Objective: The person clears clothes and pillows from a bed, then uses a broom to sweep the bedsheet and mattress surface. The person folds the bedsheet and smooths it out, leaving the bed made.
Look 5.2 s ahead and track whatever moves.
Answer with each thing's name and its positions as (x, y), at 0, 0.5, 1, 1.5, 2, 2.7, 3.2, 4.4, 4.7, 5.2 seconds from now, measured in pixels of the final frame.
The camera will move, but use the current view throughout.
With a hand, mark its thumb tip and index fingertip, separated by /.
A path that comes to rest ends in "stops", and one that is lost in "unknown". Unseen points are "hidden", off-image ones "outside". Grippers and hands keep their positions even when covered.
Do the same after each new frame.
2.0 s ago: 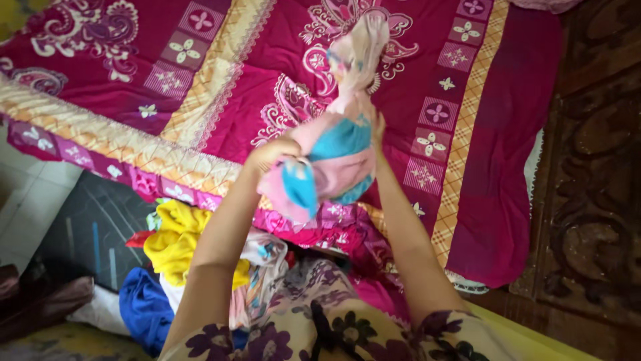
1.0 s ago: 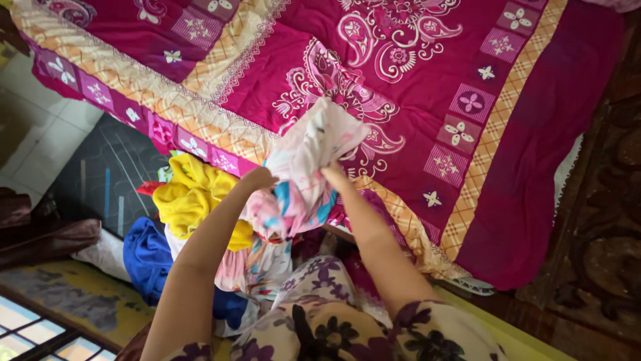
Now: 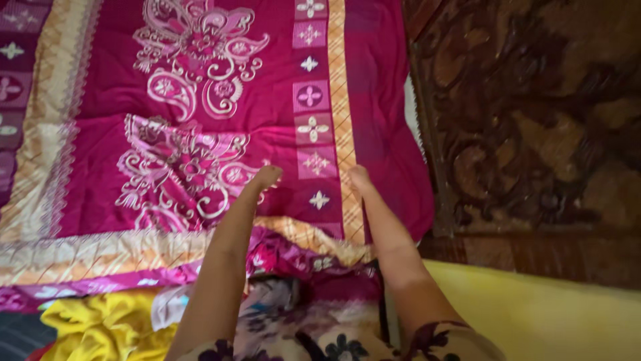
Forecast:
left hand: (285, 168)/(285, 177) (307, 119)/(304, 123) (300, 82)/(298, 77) (278, 22)/(275, 14) (278, 17)/(273, 4) (279, 26)/(273, 13) (281, 31)/(276, 21) (281, 32)/(276, 21) (280, 35)/(276, 24) (279, 30)/(275, 18)
right hand: (346, 164)/(342, 171) (347, 123)/(346, 124) (334, 78)/(342, 70) (324, 79)/(342, 68) (325, 80)/(347, 70) outside outside outside outside outside

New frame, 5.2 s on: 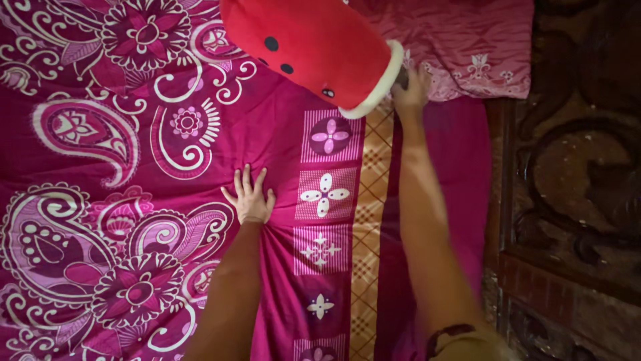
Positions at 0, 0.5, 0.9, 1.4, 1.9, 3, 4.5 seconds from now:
red bubble tea plush: (311, 45) (355, 98) (325, 191) (238, 274) (226, 253) outside outside
red tulip-print pillow: (461, 40) (450, 88) (401, 144) (352, 267) (318, 242) outside outside
left hand: (271, 191)/(264, 169) (269, 186)/(261, 164) (272, 188)/(263, 165) (193, 348)/(233, 307) (236, 322)/(186, 308) outside outside
right hand: (398, 83)/(409, 68) (444, 169)/(456, 152) (397, 263)/(401, 254) outside (327, 300)/(378, 279) outside outside

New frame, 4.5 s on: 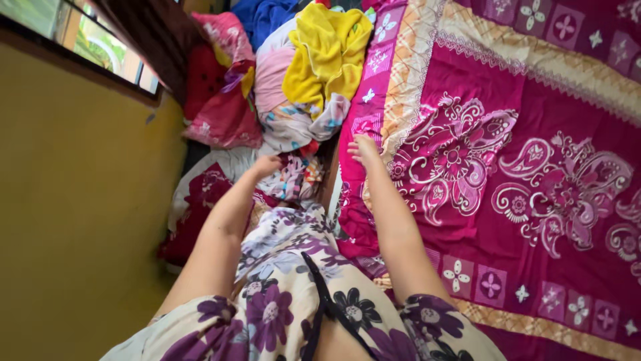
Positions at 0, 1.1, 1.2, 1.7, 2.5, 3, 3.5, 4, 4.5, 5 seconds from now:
left hand: (285, 160)/(284, 159) (243, 12)/(249, 11) outside outside outside outside outside outside outside outside
right hand: (352, 129)/(350, 130) (318, 51)/(316, 50) (317, 40)/(317, 37) outside outside outside outside outside outside outside

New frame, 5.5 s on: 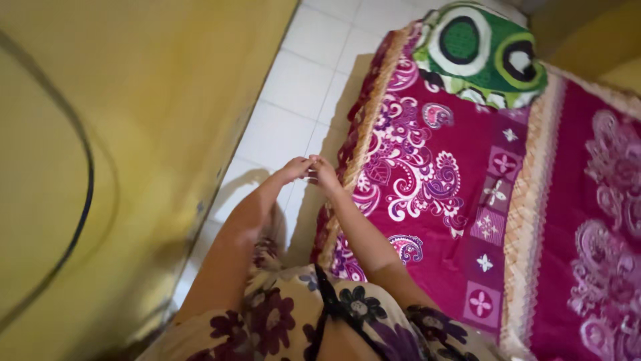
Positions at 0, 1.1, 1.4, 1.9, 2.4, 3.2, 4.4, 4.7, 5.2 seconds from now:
green circle-pattern pillow: (479, 55) (479, 55) (471, 59) (457, 84) (390, 175) (260, 294) outside outside outside
left hand: (318, 156)/(314, 169) (416, 33)/(414, 42) (418, 32)/(415, 38) (461, 24)/(454, 29) (412, 125)/(396, 133) (343, 289)/(322, 297) outside outside outside
right hand: (312, 159)/(308, 158) (460, 70)/(448, 75) (472, 55)/(466, 58) (484, 78)/(486, 78) (389, 153)/(400, 156) (246, 316)/(257, 331) outside outside outside

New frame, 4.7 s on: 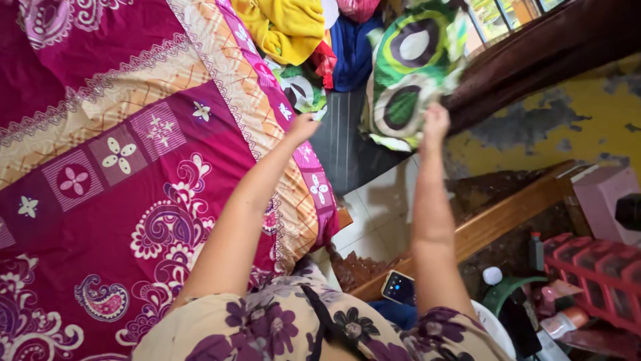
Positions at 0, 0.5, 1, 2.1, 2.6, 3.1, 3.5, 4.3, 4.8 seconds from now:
green circle-pattern pillow: (413, 75) (394, 73) stops
green circle-pattern pillow: (301, 90) (301, 90) (301, 90) (301, 90) (301, 90) (301, 90) (301, 90) (308, 1) outside
yellow garment: (282, 25) (282, 25) (282, 25) (282, 25) (282, 25) (282, 25) (282, 25) outside outside
stick broom: hidden hidden hidden hidden hidden hidden hidden (286, 76) (284, 47)
left hand: (322, 122)/(320, 119) (291, 145)/(283, 129) (290, 152)/(284, 136) (287, 57)/(271, 58) (291, 75)/(274, 76) (296, 97)/(294, 95) (314, 103)/(312, 104) (301, 97)/(288, 98) (303, 85)/(292, 90)
right hand: (428, 106)/(431, 98) (338, 163)/(334, 157) (361, 167)/(359, 161) (341, 51)/(336, 47) (363, 44)/(358, 45) (328, 60)/(328, 66) (305, 78)/(301, 63) outside outside

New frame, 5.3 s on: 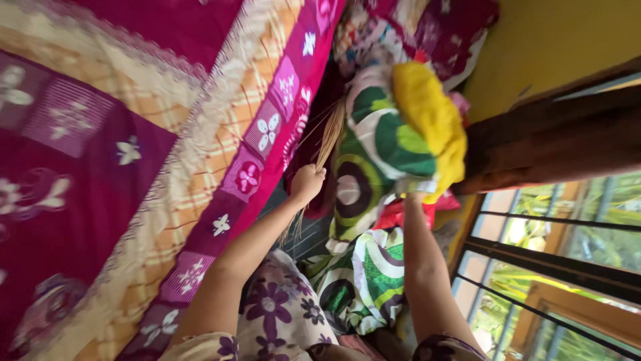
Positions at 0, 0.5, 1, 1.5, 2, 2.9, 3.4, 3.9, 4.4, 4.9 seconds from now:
green circle-pattern pillow: (376, 155) (295, 174) stops
yellow garment: (433, 120) (361, 123) stops
stick broom: (329, 135) outside outside outside outside outside outside outside outside outside
magenta patterned bedsheet: (130, 140) (130, 140) (130, 140) (130, 140) (130, 140) (130, 140) (130, 140) (130, 140) outside outside
left hand: (324, 168)/(318, 175) (207, 96)/(201, 99) outside outside outside outside outside outside outside outside
right hand: (413, 166)/(422, 157) (387, 87)/(453, 54) (276, 67)/(281, 46) (258, 34)/outside outside outside outside outside outside outside

